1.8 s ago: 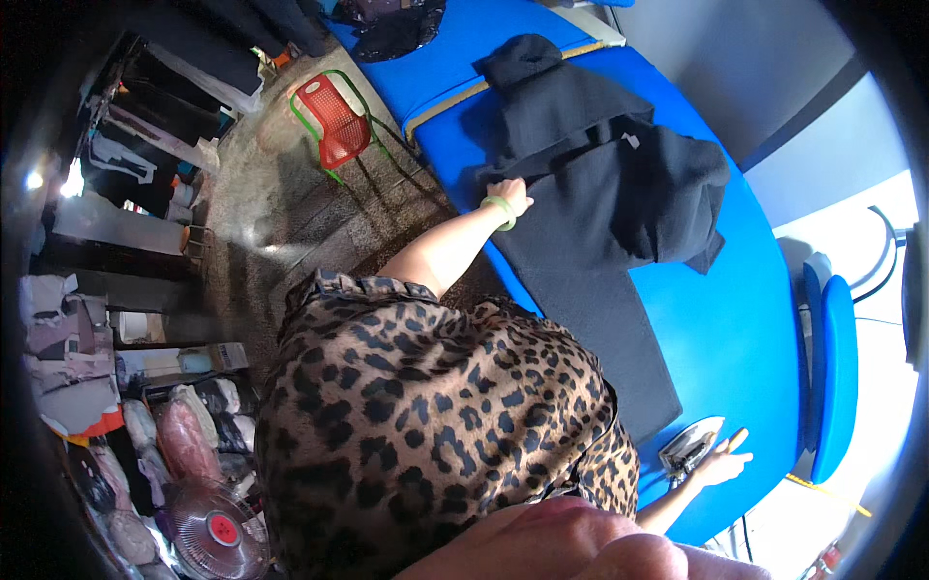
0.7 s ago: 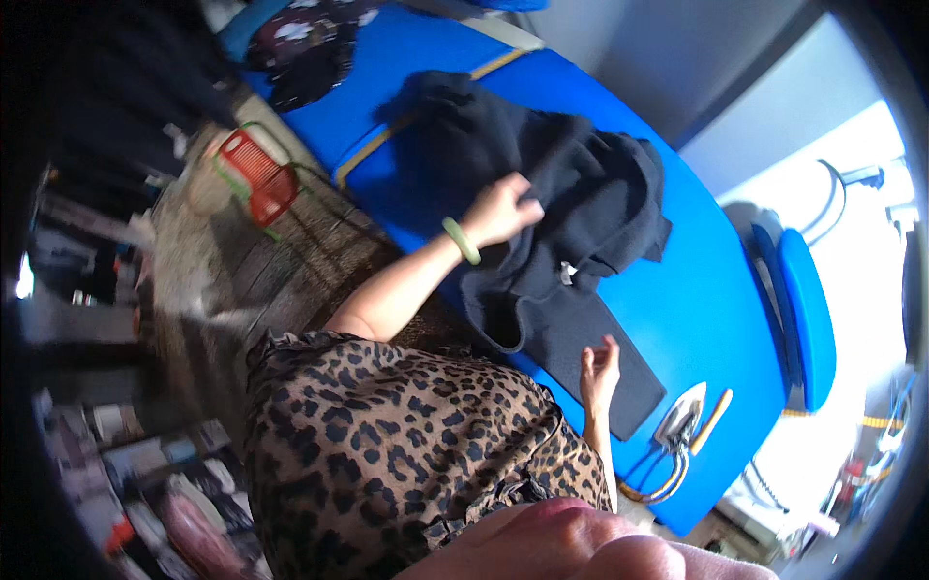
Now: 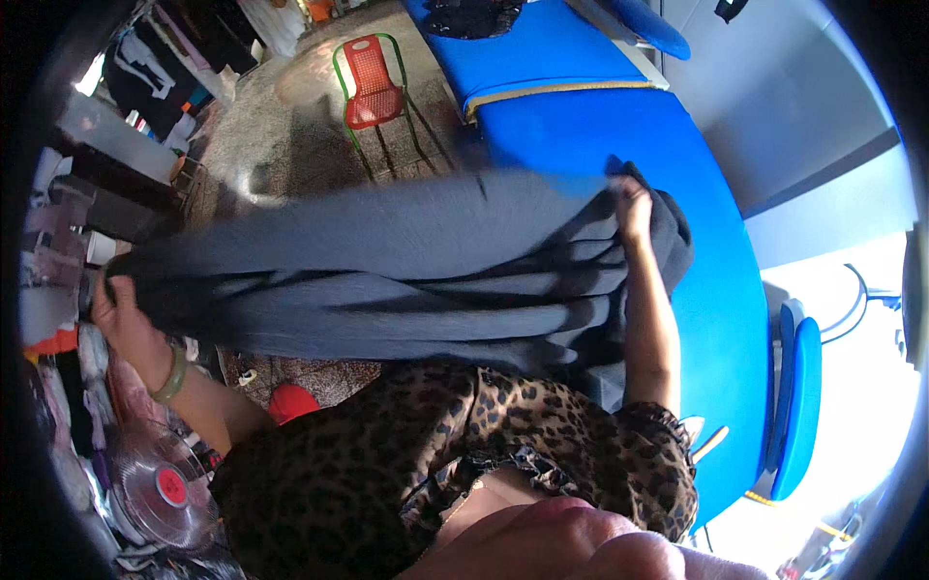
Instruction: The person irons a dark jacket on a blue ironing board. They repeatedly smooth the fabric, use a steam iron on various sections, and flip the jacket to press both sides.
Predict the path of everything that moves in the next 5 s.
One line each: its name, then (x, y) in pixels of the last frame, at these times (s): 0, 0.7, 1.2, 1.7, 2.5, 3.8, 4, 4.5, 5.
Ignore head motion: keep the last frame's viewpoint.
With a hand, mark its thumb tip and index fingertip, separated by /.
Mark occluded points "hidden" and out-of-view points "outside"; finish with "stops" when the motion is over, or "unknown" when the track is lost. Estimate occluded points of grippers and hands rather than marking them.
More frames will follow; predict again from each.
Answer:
dark jacket: (421, 275) (410, 204) (568, 321) (581, 286) (555, 277) (563, 296) stops
steam iron with wooden handle: (700, 438) (700, 438) (700, 438) (700, 438) (700, 438) (700, 438) (701, 446) (700, 439) (635, 301)
right hand: (621, 194)/(616, 182) (781, 243)/(779, 238) (754, 405)/(758, 405) (741, 347)/(747, 345) (691, 449)/(676, 450) (667, 442)/(692, 453) (721, 445)/(729, 444) (727, 442)/(714, 441) (658, 286)/(653, 309)

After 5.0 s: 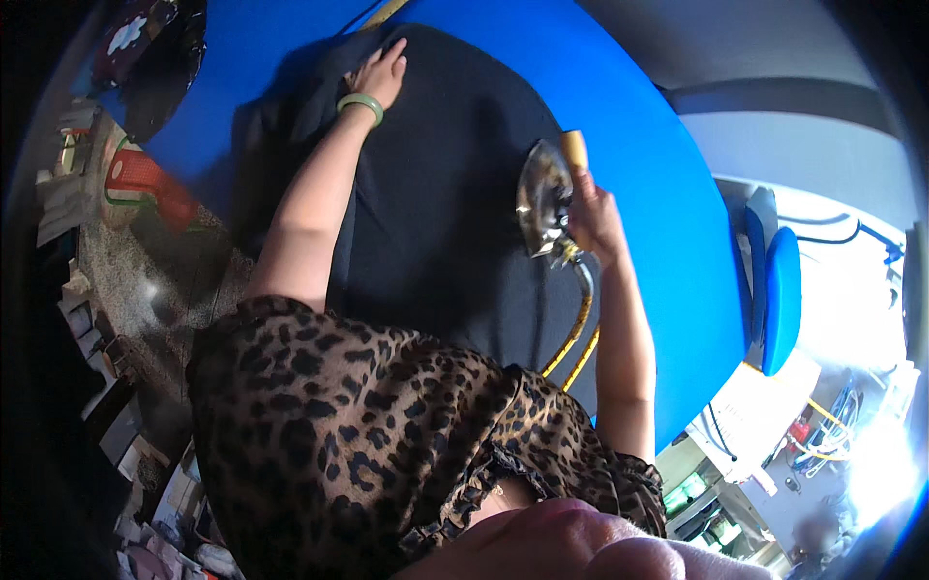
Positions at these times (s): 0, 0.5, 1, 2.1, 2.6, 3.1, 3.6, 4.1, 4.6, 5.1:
steam iron with wooden handle: (552, 196) (479, 81) (625, 219) (613, 222) (578, 126) (609, 155) (605, 125) (610, 205) (639, 245) (628, 203)
left hand: (402, 61)/(403, 42) (433, 79)/(428, 56) (504, 40)/(501, 23) (194, 182)/(308, 326) (187, 232)/(311, 333) (213, 233)/(404, 352) (217, 287)/(345, 373) (222, 333)/(355, 397) (243, 333)/(370, 384) (262, 334)/(391, 403)
right hand: (575, 173)/(569, 198) (487, 44)/(505, 71) (680, 218)/(662, 242) (658, 242)/(631, 247) (586, 105)/(597, 131) (613, 137)/(607, 161) (621, 96)/(612, 126) (624, 206)/(609, 225) (650, 235)/(637, 253) (656, 209)/(645, 215)

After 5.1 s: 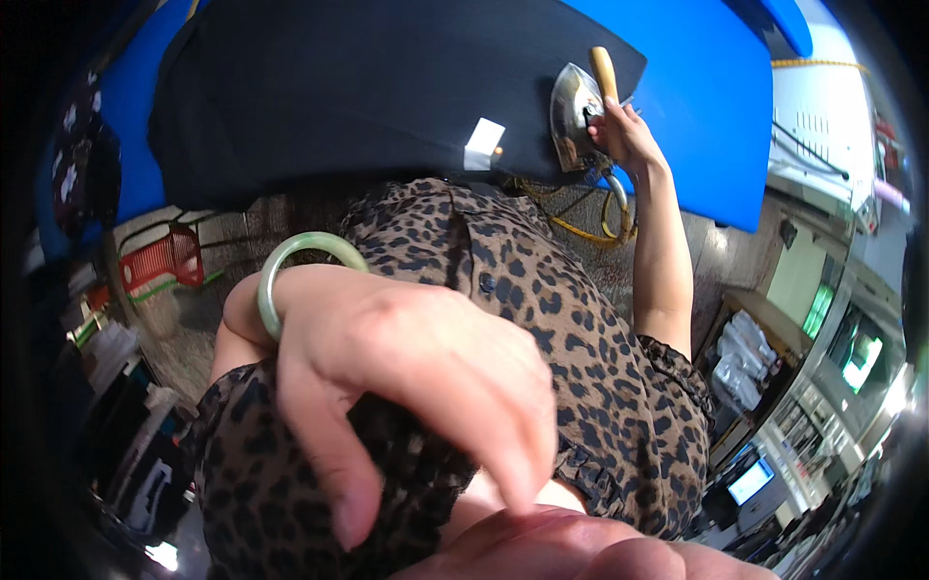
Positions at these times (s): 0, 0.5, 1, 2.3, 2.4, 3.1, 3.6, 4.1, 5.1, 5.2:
dark jacket: (377, 87) (377, 87) (377, 87) (548, 101) (537, 120) (543, 100) (556, 97) (551, 97) (558, 242) (558, 242)
steam iron with wooden handle: (584, 116) (523, 127) (600, 106) outside outside outside (732, 109) (587, 159) (722, 210) (733, 206)
left hand: (349, 556)/(512, 506) (571, 503)/(647, 441) (505, 161)/(499, 141) (450, 122)/(416, 116) (456, 123)/(424, 115) (443, 106)/(412, 99) (374, 113)/(351, 112) (348, 105)/(325, 105) (607, 204)/(594, 171) (605, 205)/(592, 172)
right hand: (609, 96)/(605, 108) (516, 106)/(533, 109) (591, 99)/(600, 105) outside outside outside (755, 91)/(742, 102) (592, 172)/(592, 148) (745, 207)/(730, 197) (754, 201)/(737, 199)

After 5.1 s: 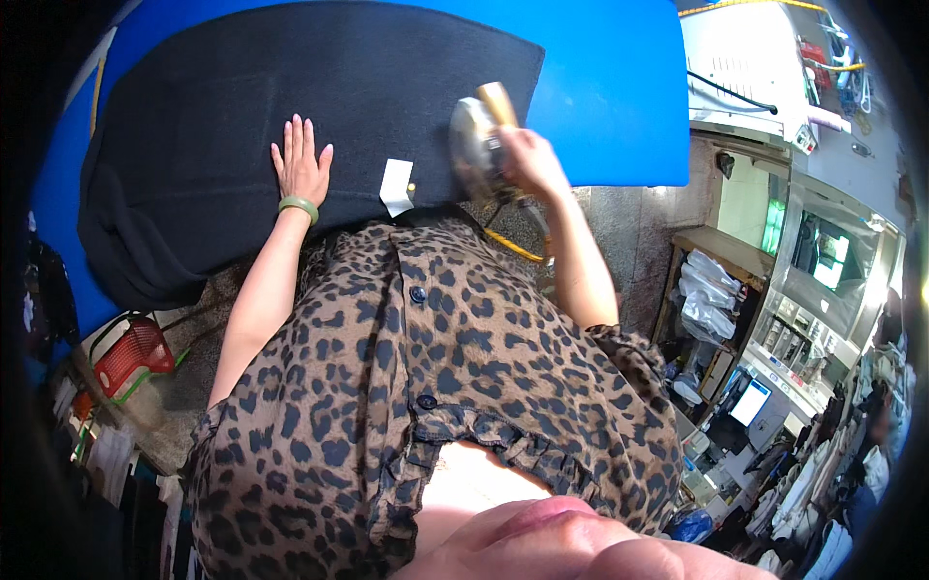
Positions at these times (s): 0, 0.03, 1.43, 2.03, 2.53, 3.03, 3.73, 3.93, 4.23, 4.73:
steam iron with wooden handle: (482, 145) (502, 141) (344, 19) (479, 77) (492, 111) (280, 178) (230, 179) (332, 130) (459, 92) (275, 109)
left hand: (327, 147)/(306, 120) (325, 148)/(305, 120) (276, 87)/(249, 65) (209, 136)/(188, 126) (299, 163)/(277, 141) (200, 221)/(183, 220) (228, 198)/(210, 195) (212, 213)/(194, 212) (201, 211)/(186, 211) (216, 113)/(205, 105)
right hand: (503, 131)/(508, 137) (522, 126)/(520, 139) outside/(364, 9) (501, 50)/(500, 68) (507, 90)/(507, 110) (276, 159)/(305, 146) (228, 157)/(261, 153) (343, 98)/(357, 110) (464, 63)/(469, 83) (274, 76)/(305, 90)

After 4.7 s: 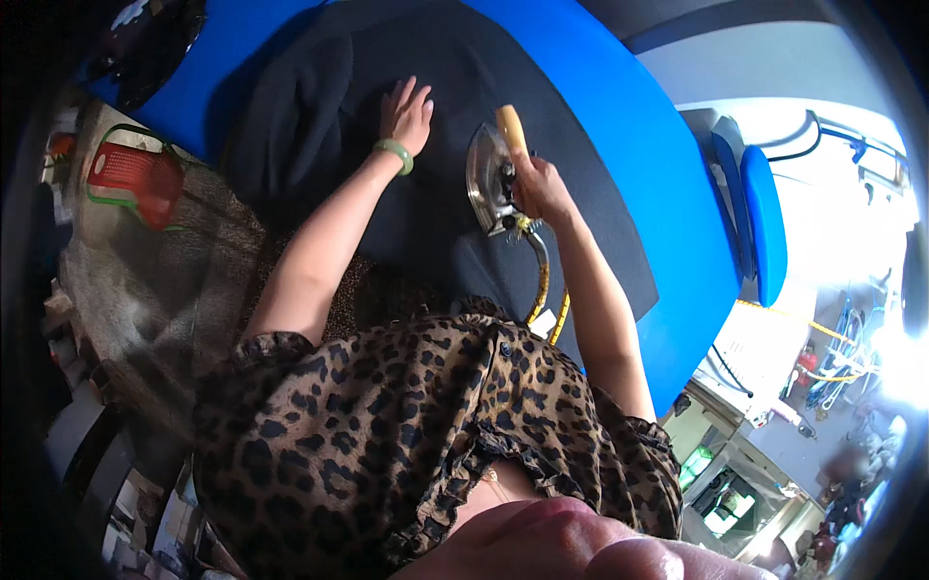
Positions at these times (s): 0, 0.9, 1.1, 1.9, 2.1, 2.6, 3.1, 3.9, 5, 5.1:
dark jacket: (443, 167) (443, 167) (443, 167) (472, 198) (522, 205) (623, 310) (541, 292) (527, 425) (547, 164) (538, 160)
steam iron with wooden handle: (496, 174) (474, 50) (552, 71) (626, 274) (655, 308) (678, 309) stops
left hand: (430, 105)/(427, 86) (436, 41)/(434, 24) (453, 34)/(448, 16) (237, 163)/(223, 164) (326, 143)/(291, 151) (551, 375)/(543, 355) (456, 355)/(457, 323) (492, 411)/(503, 415) (372, 153)/(357, 153) (367, 146)/(351, 147)
right hand: (515, 148)/(513, 175) (480, 11)/(495, 39) (574, 37)/(570, 67) (646, 268)/(636, 268) (667, 301)/(657, 306) (572, 292)/(567, 277) (483, 269)/(488, 247) (549, 457)/(555, 453) (557, 222)/(567, 205) (609, 260)/(616, 257)

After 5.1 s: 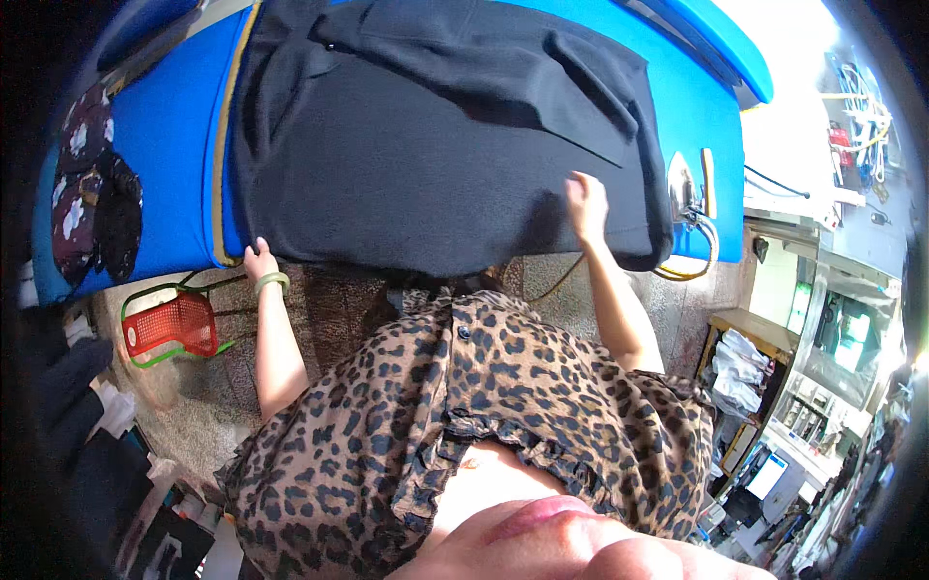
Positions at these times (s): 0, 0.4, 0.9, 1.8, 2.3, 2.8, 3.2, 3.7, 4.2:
dark jacket: (443, 138) (446, 150) (447, 181) (445, 145) (459, 161) (454, 142) (454, 142) (486, 126) (485, 99)
steam iron with wooden handle: (690, 186) (690, 186) (690, 186) (690, 186) (690, 186) (690, 186) (682, 180) (694, 177) (386, 171)
left hand: (256, 235)/(249, 244) (204, 227)/(194, 232) (195, 248)/(193, 261) (309, 167)/(286, 155) (312, 105)/(306, 102) (344, 208)/(323, 191) (324, 252)/(306, 268) (303, 217)/(280, 241) (293, 206)/(280, 218)
right hand: (569, 183)/(576, 174) (655, 211)/(663, 220) (669, 269)/(677, 277) (635, 102)/(645, 119) (649, 79)/(657, 91) (614, 188)/(640, 180) (691, 181)/(692, 168) (713, 166)/(713, 177) (382, 147)/(404, 156)

